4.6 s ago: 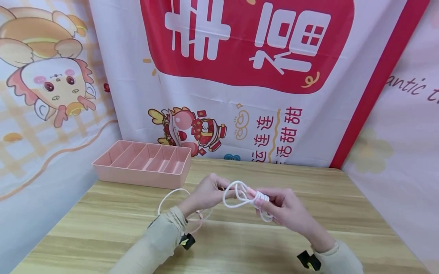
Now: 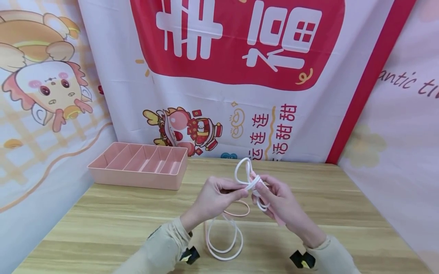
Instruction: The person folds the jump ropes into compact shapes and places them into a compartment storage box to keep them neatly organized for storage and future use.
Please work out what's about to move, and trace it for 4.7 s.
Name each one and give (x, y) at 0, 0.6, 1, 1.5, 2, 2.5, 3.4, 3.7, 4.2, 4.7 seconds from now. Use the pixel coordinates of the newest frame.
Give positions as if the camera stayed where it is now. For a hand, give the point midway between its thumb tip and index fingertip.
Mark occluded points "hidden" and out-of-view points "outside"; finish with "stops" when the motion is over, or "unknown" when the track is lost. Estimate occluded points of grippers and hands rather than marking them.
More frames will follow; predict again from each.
white and pink jump rope: (254, 184) (254, 184) (257, 182) (255, 187) (246, 205) (240, 214) (252, 188) (253, 184) stops
left hand: (245, 190) (245, 192) (242, 191) (232, 195) (231, 197) (234, 203) (244, 186) stops
right hand: (249, 183) (248, 185) (251, 181) (247, 187) (238, 211) (233, 216) (244, 187) (246, 183) (245, 182) (247, 178)

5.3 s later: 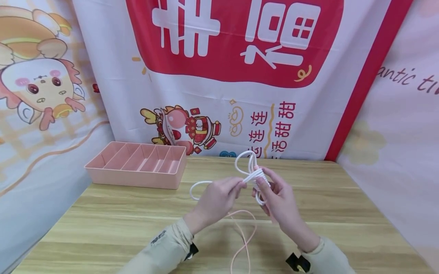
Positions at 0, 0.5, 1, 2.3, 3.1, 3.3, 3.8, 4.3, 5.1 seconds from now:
white and pink jump rope: (259, 176) (257, 176) (257, 177) (242, 210) (246, 204) (252, 196) (259, 183) (260, 179) (257, 181)
left hand: (242, 186) (240, 188) (238, 189) (231, 199) (243, 199) (245, 193) (248, 186) (248, 185) (246, 190)
right hand: (253, 172) (253, 172) (252, 173) (234, 210) (238, 206) (240, 195) (250, 182) (253, 178) (248, 181)

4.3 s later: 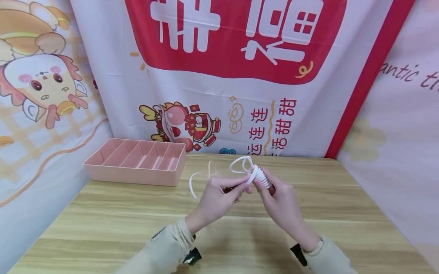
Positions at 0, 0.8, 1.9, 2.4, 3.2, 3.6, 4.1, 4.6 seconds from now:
white and pink jump rope: (259, 176) (256, 178) (259, 177) (257, 179) (258, 182) (259, 182) (252, 189) (245, 205)
left hand: (246, 182) (245, 187) (248, 192) (243, 195) (244, 196) (239, 194) (231, 193) (231, 195)
right hand: (252, 175) (247, 179) (251, 181) (247, 176) (247, 177) (248, 178) (244, 188) (234, 204)

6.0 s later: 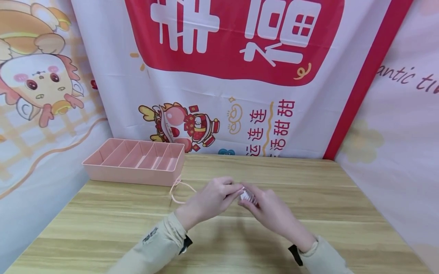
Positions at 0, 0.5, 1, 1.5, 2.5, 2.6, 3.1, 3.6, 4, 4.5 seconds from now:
white and pink jump rope: (247, 196) (252, 184) (253, 180) (254, 180) (252, 182) (252, 182) (256, 179) (258, 182) (250, 197) (241, 210)
left hand: (240, 192) (244, 188) (242, 189) (242, 191) (243, 194) (243, 195) (241, 195) (232, 196) (226, 192) (230, 199)
right hand: (236, 194) (241, 182) (245, 178) (246, 177) (244, 181) (243, 181) (248, 177) (251, 181) (242, 195) (234, 217)

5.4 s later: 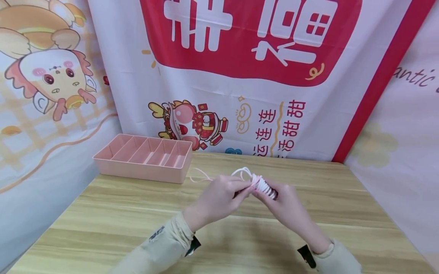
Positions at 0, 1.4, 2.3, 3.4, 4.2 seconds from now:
white and pink jump rope: (261, 186) (266, 181) (270, 183) (273, 182) (259, 205)
left hand: (251, 189) (252, 202) (246, 201) (243, 196) (240, 198)
right hand: (250, 187) (258, 189) (260, 187) (263, 186) (251, 212)

